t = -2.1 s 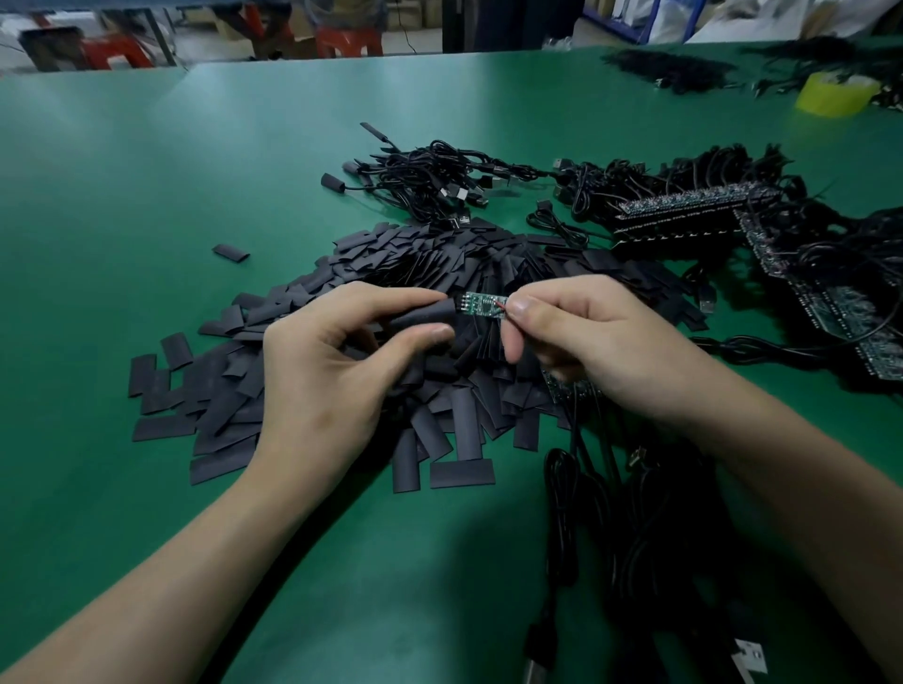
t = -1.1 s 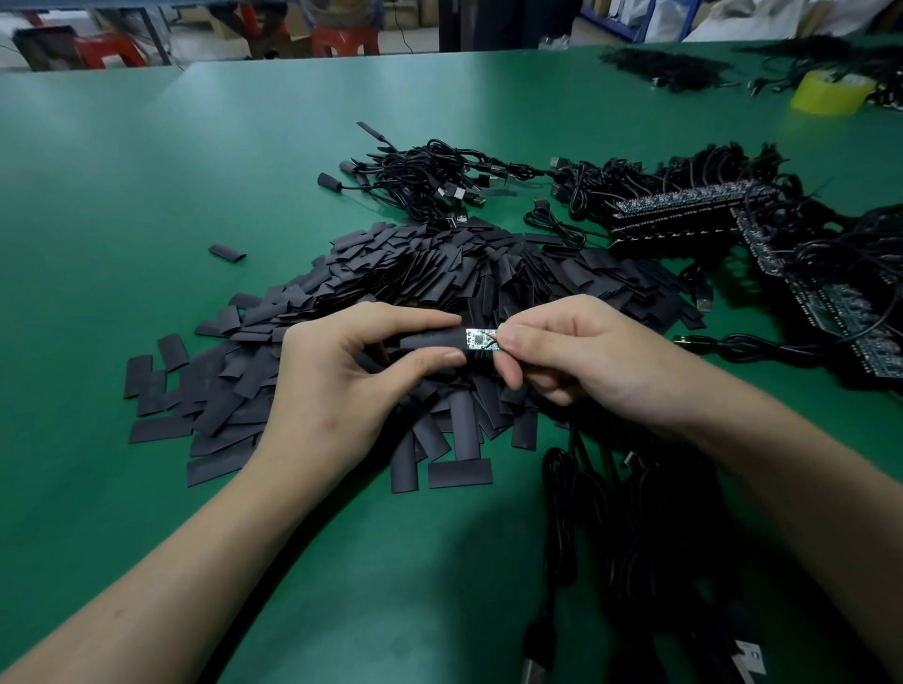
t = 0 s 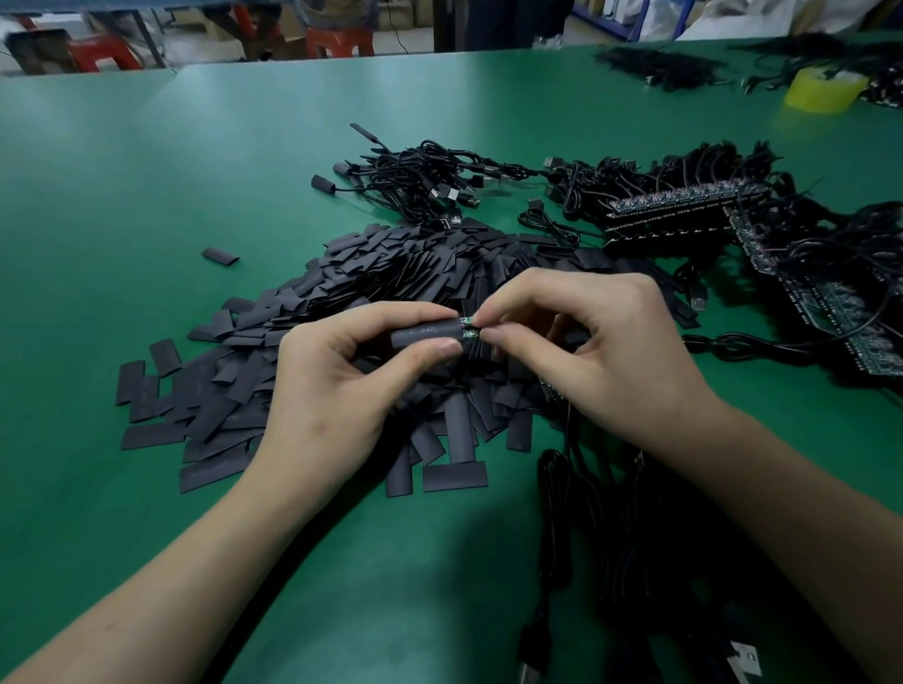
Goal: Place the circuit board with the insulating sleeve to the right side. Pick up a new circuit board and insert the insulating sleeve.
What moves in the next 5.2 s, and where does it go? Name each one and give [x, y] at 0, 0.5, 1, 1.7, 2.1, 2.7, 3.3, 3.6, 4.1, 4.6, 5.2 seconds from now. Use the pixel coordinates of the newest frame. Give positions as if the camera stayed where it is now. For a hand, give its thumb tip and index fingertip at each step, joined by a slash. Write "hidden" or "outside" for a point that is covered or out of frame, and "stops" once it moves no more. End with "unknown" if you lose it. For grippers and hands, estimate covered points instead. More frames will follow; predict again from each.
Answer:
small green circuit board with black USB cable: [468, 329] [468, 337] [469, 335] [466, 328] [467, 326] [456, 336] [437, 61] [364, 109] hidden hidden hidden
flat black insulating sleeve: [426, 333] [432, 338] [435, 337] [438, 306] [442, 306] [427, 310] [400, 45] [345, 115] hidden hidden hidden
strip of circuit boards with black USB cables: [621, 489] [621, 489] [621, 489] [621, 489] [621, 489] [621, 489] [621, 489] [621, 489] [621, 489] [624, 473] [574, 463]
small green circuit board with black USB cable: hidden hidden hidden hidden hidden hidden [544, 381] [544, 381] [544, 381] [544, 384] [469, 362]
left hand: [451, 342]/[450, 312] [458, 346]/[457, 318] [457, 344]/[456, 311] [441, 325]/[414, 292] [454, 333]/[423, 285] [433, 325]/[413, 301] [440, 327]/[443, 305] [448, 331]/[452, 326] [441, 328]/[448, 324] [455, 336]/[461, 334] [480, 357]/[484, 347]
right hand: [490, 329]/[480, 321] [484, 336]/[480, 326] [483, 329]/[477, 330] [480, 328]/[455, 322] [481, 324]/[457, 320] [504, 375]/[515, 373] [488, 112]/[492, 123] [381, 108]/[398, 100] [431, 207]/[429, 204] [563, 405]/[549, 352] [482, 357]/[489, 344]

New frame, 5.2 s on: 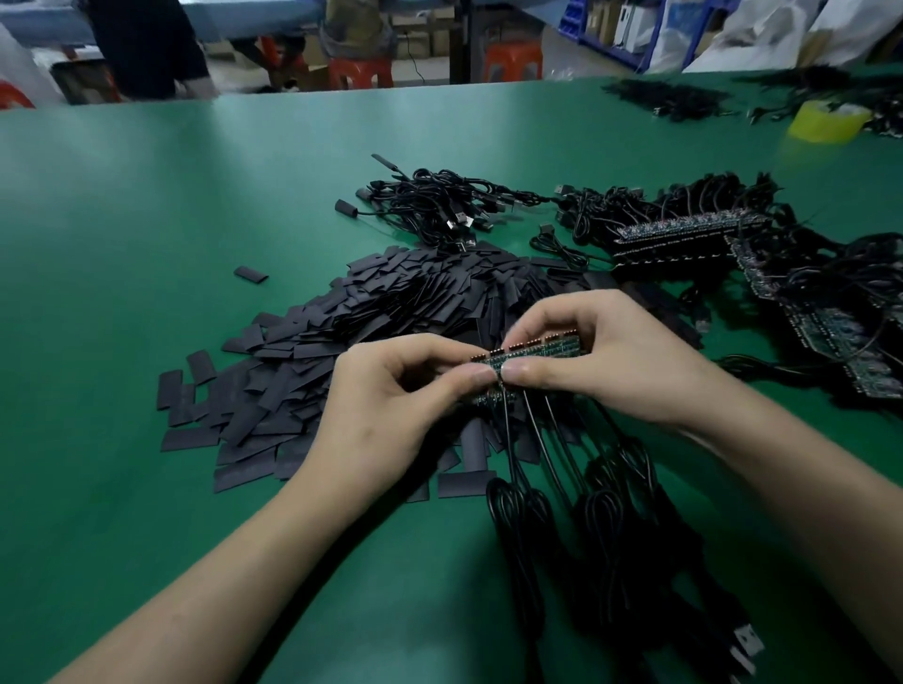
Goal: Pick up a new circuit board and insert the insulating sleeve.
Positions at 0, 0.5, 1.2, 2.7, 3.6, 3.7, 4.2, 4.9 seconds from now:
strip of circuit boards with black USB cables: [581, 472] [577, 471] [573, 475] [671, 479] stops
small green circuit board with black USB cable: [484, 377] [486, 380] [488, 379] [468, 357] [648, 69] [521, 234] [485, 316] [503, 291]
flat black insulating sleeve: hidden hidden hidden hidden hidden [464, 418] [472, 347] [462, 348]
left hand: [495, 372]/[498, 363] [490, 372]/[495, 369] [485, 366]/[499, 360] [467, 343]/[462, 336] [501, 428]/[488, 412] [488, 387]/[471, 380] [466, 358]/[455, 355] [455, 351]/[450, 327]
right hand: [496, 372]/[502, 360] [503, 375]/[497, 369] [506, 379]/[491, 374] [474, 373]/[480, 392] [648, 113]/[662, 150] [535, 255]/[549, 282] [485, 328]/[483, 361] [518, 301]/[522, 343]

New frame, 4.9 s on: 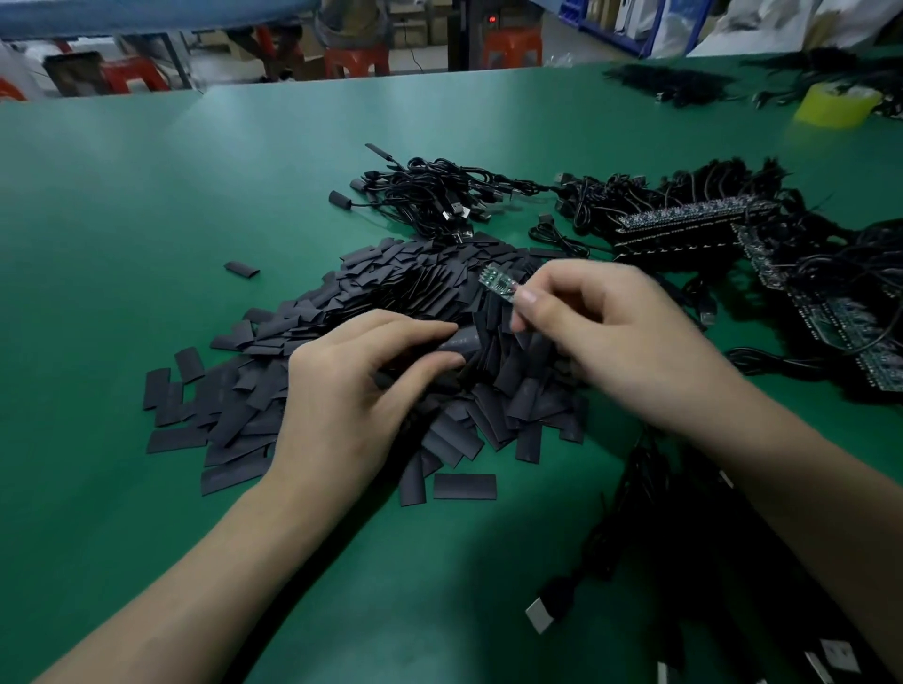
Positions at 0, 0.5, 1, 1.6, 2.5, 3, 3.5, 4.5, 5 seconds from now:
small green circuit board with black USB cable: [499, 283] [499, 337] [507, 364] [503, 376] [491, 355] [491, 363] [499, 358] [489, 350] [487, 354]
flat black insulating sleeve: [457, 344] [460, 342] [469, 368] [471, 380] [452, 358] [458, 362] [471, 356] [460, 333] [462, 338]
left hand: [450, 347]/[444, 322] [442, 343]/[440, 324] [460, 377]/[459, 347] [467, 390]/[465, 356] [466, 363]/[467, 336] [475, 367]/[477, 339] [476, 364]/[477, 329] [463, 348]/[445, 325] [476, 354]/[451, 328]
right hand: [514, 294]/[519, 338] [514, 336]/[539, 378] [519, 359]/[537, 394] [508, 373]/[527, 404] [507, 354]/[505, 349] [504, 356]/[501, 350] [517, 362]/[497, 364] [502, 350]/[474, 342] [503, 354]/[477, 345]

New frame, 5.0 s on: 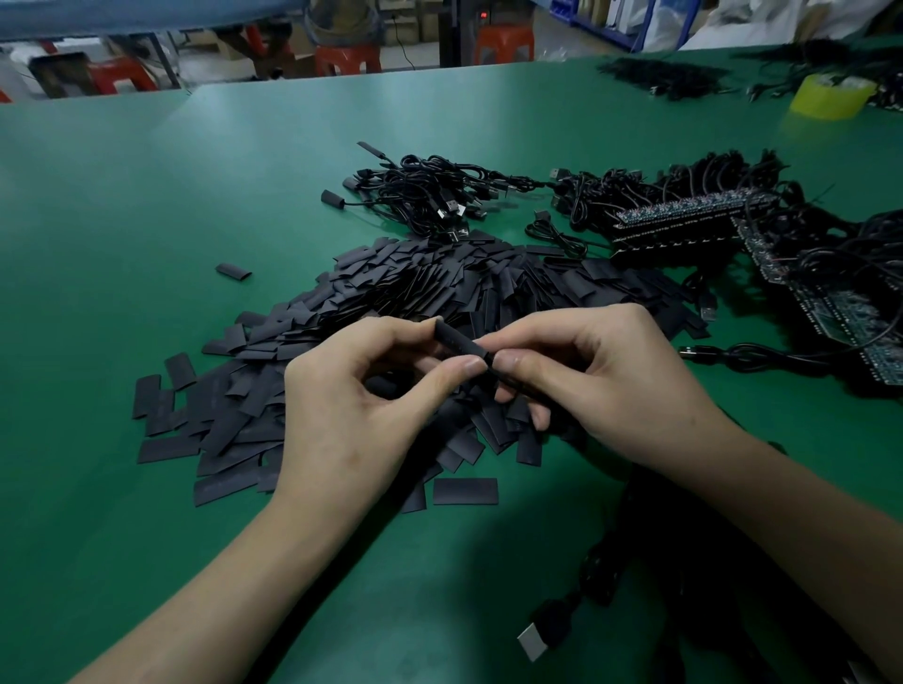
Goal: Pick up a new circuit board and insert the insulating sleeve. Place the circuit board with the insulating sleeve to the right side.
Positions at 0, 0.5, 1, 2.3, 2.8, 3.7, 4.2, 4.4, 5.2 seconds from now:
strip of circuit boards with black USB cables: [684, 496] [684, 496] [684, 496] [700, 494] [674, 487] [596, 496] [591, 503] [599, 499] [658, 500]
small green circuit board with black USB cable: [485, 355] [475, 361] [469, 163] hidden hidden hidden hidden hidden hidden
flat black insulating sleeve: [460, 340] [452, 338] [442, 143] hidden hidden hidden hidden hidden hidden
small green circuit board with black USB cable: hidden hidden [607, 391] [619, 397] [582, 378] [488, 401] [484, 409] [490, 404] [500, 351]
left hand: [475, 357]/[448, 329] [480, 357]/[442, 320] [439, 319]/[412, 283] [495, 383]/[495, 379] [516, 393]/[520, 383] [498, 384]/[495, 399] [494, 394]/[491, 409] [509, 395]/[503, 402] [486, 383]/[487, 361]
right hand: [502, 355]/[475, 347] [501, 394]/[488, 383] [536, 244]/[545, 263] [636, 412]/[611, 372] [591, 383]/[592, 343] [511, 398]/[501, 380] [507, 403]/[496, 384] [506, 395]/[492, 378] [507, 388]/[509, 428]

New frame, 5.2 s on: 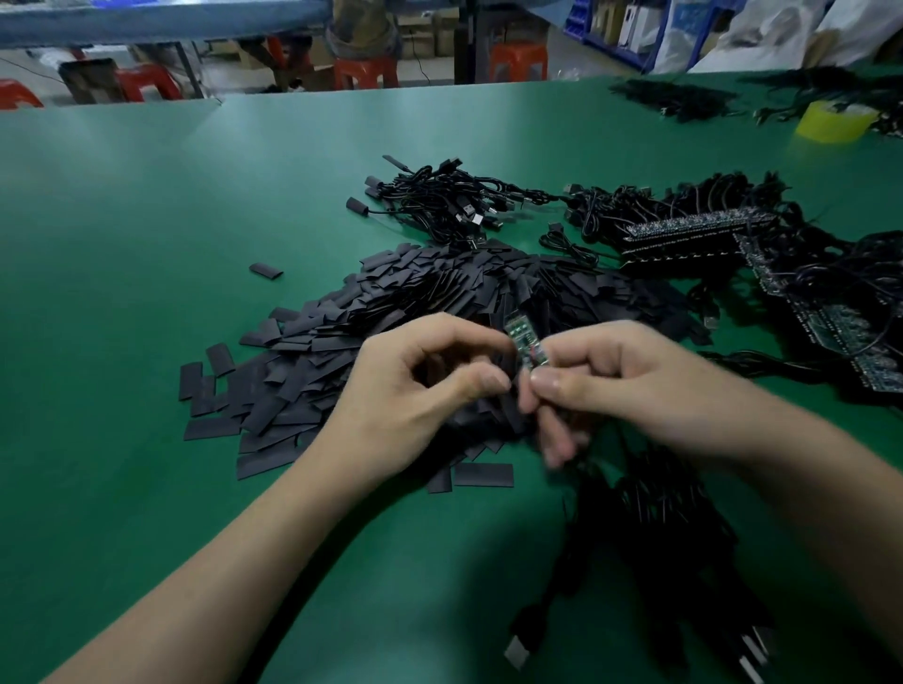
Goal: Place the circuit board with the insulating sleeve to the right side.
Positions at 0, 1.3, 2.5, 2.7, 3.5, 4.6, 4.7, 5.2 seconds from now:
small green circuit board with black USB cable: [526, 341] [517, 339] [530, 367] [527, 366] [529, 382] [539, 381] stops
flat black insulating sleeve: hidden [493, 390] [489, 371] [486, 366] [498, 382] stops
left hand: [508, 373]/[508, 355] [495, 364]/[503, 370] [487, 384]/[485, 348] [487, 375]/[485, 346] [504, 390]/[504, 362] [513, 390]/[519, 362] stops
right hand: [527, 378]/[528, 414] [508, 375]/[508, 383] [538, 353]/[588, 400] [539, 356]/[582, 401] [529, 371]/[567, 422] [543, 375]/[572, 424] stops

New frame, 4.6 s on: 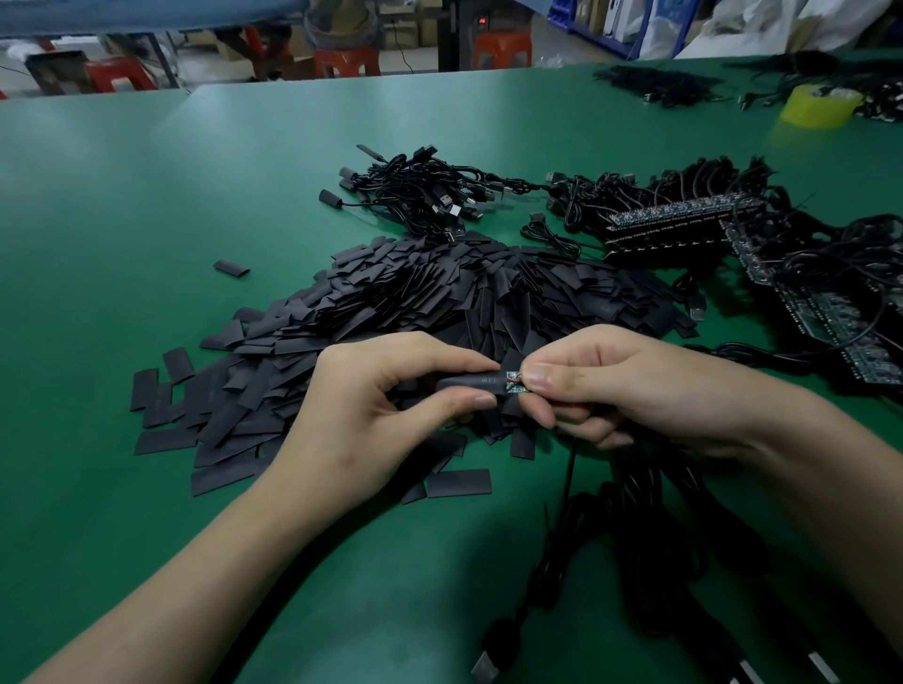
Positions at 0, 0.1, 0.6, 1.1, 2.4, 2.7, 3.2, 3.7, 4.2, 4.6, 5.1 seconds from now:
small green circuit board with black USB cable: [514, 382] [513, 383] [514, 386] [509, 373] [505, 381] [501, 365] [491, 346] [482, 359] [485, 352] [481, 364] [485, 375]
flat black insulating sleeve: [473, 384] [473, 385] [473, 386] [470, 374] [469, 381] [467, 367] [464, 331] [461, 338] [467, 327] [467, 337] [472, 353]
left hand: [487, 393]/[493, 362] [485, 394]/[495, 363] [484, 393]/[493, 366] [487, 380]/[487, 354] [489, 387]/[487, 360] [477, 373]/[472, 340] [436, 330]/[429, 302] [442, 328]/[443, 311] [484, 372]/[457, 312] [486, 371]/[464, 309] [489, 384]/[467, 338]
right hand: [518, 376]/[549, 428] [519, 377]/[550, 429] [519, 378]/[550, 431] [514, 367]/[518, 399] [506, 379]/[507, 401] [513, 364]/[514, 382] [501, 357]/[508, 352] [493, 370]/[489, 341] [496, 356]/[493, 338] [503, 357]/[486, 345] [509, 364]/[501, 366]

